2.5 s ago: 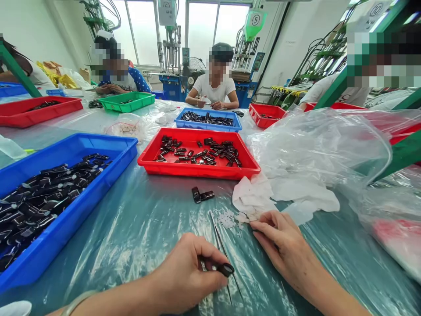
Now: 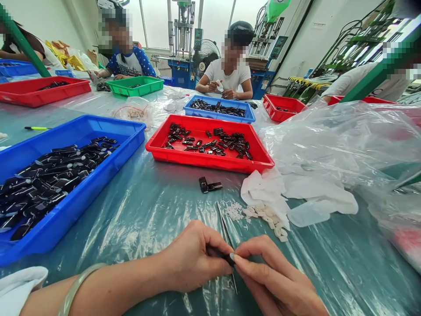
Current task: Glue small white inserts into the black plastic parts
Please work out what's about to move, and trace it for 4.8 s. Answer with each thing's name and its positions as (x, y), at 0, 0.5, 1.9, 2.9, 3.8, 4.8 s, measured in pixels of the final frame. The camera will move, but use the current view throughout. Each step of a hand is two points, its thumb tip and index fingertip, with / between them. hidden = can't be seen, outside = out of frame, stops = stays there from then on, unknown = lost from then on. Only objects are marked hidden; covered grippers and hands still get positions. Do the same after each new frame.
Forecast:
right hand: (246, 270)/(232, 268) (255, 222)/(243, 211) (252, 226)/(247, 231) (250, 253)/(246, 260) (245, 258)/(240, 262) (242, 265)/(234, 260)

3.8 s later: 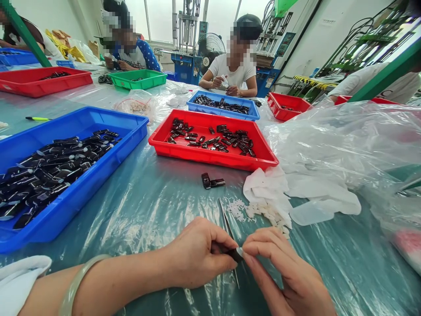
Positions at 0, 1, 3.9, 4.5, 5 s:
black plastic part: (234, 255) (232, 253) (170, 169) (43, 157) hidden
small white insert: (240, 251) (238, 249) (175, 164) hidden hidden
left hand: (233, 263)/(239, 265) (232, 262)/(240, 266) (173, 179)/(180, 172) (56, 159)/(66, 163) (206, 181)/(202, 170)

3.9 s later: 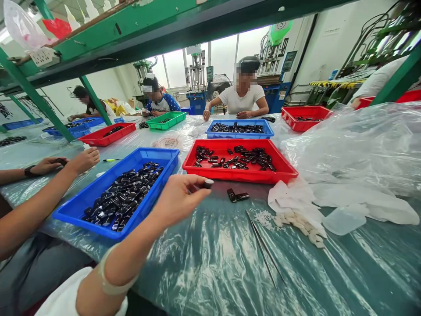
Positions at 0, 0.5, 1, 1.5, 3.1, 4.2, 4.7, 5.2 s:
translucent white glue bottle: (343, 220) (343, 220) (343, 220) (343, 220) (351, 218) (309, 253) stops
black plastic part: (207, 184) (136, 183) hidden hidden hidden hidden hidden hidden
black plastic part: (232, 195) (232, 195) (232, 195) (229, 193) (267, 236) (282, 266) (282, 268) (283, 270)
left hand: (210, 190)/(212, 186) (142, 184)/(144, 186) (232, 195)/(227, 187) (240, 195)/(234, 192) (288, 245)/(273, 244) (295, 279)/(290, 277) (294, 284)/(287, 283) (293, 285)/(289, 283)

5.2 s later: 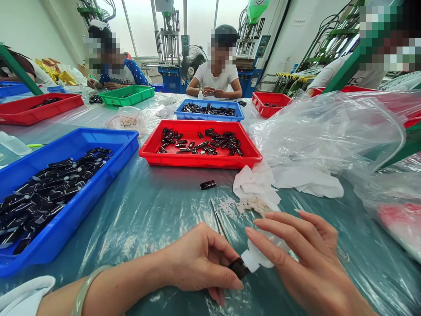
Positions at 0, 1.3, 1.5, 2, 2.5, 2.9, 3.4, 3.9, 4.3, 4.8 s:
translucent white glue bottle: (264, 250) (264, 249) (264, 249) (264, 251) (266, 253) (267, 253) (267, 252) (268, 242) (296, 206) (305, 198)
black plastic part: (239, 269) (240, 272) (240, 273) (241, 274) (241, 274) (240, 274) (241, 273) (240, 266) (236, 265) (234, 260)
left hand: (247, 290)/(244, 283) (248, 295)/(241, 290) (248, 294)/(240, 289) (252, 298)/(239, 291) (249, 298)/(241, 292) (250, 293)/(246, 291) (250, 296)/(246, 291) (249, 291)/(247, 282) (247, 288)/(248, 272) (244, 278)/(242, 271)
right hand: (280, 246)/(249, 237) (276, 254)/(248, 239) (272, 245)/(247, 238) (275, 237)/(249, 238) (274, 241)/(250, 241) (278, 243)/(254, 243) (276, 240)/(251, 240) (278, 231)/(255, 227) (276, 210)/(282, 194) (290, 189)/(289, 189)

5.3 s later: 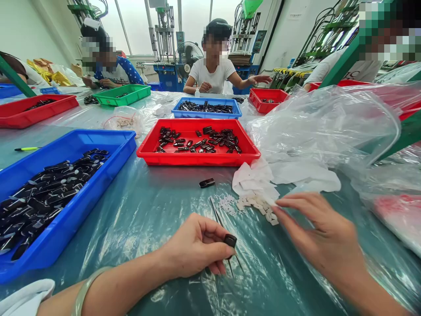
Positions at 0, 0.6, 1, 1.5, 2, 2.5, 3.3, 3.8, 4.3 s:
black plastic part: (230, 242) (229, 250) (229, 247) (231, 252) (231, 253) (232, 259) (227, 257) stops
small white insert: hidden (254, 204) (242, 227) (249, 236) (244, 243) (244, 238) (232, 253) stops
left hand: (241, 250)/(236, 251) (239, 235)/(236, 257) (243, 248)/(239, 256) (238, 263)/(242, 259) (238, 265)/(242, 260) (236, 274)/(244, 263) (237, 271)/(241, 266) (240, 272)/(245, 266) (237, 270)/(246, 267)
right hand: (277, 205)/(277, 202) (261, 208)/(258, 210) (256, 227)/(249, 228) (250, 237)/(247, 237) (246, 244)/(239, 243) (248, 239)/(242, 237) (245, 264)/(229, 258) (246, 267)/(226, 255) (244, 270)/(227, 263)

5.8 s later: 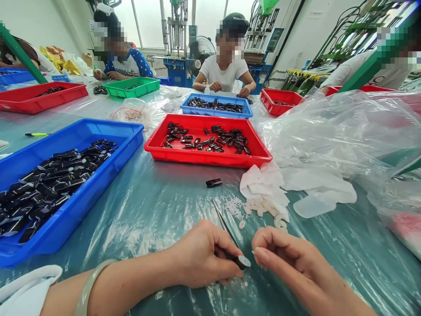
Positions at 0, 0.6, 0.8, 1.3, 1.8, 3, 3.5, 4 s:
black plastic part: (239, 262) (241, 263) (241, 264) (240, 265) (240, 264) (165, 198) hidden hidden
small white insert: (245, 261) (246, 261) (247, 263) (246, 264) (244, 261) (174, 194) hidden hidden
left hand: (247, 281)/(245, 271) (246, 278)/(246, 277) (244, 278)/(247, 279) (244, 279)/(251, 278) (245, 276)/(252, 280) (167, 202)/(173, 202) (121, 182)/(122, 174) (223, 188)/(219, 179)
right hand: (254, 244)/(262, 264) (247, 249)/(261, 273) (244, 249)/(257, 272) (243, 260)/(256, 274) (242, 254)/(256, 275) unknown

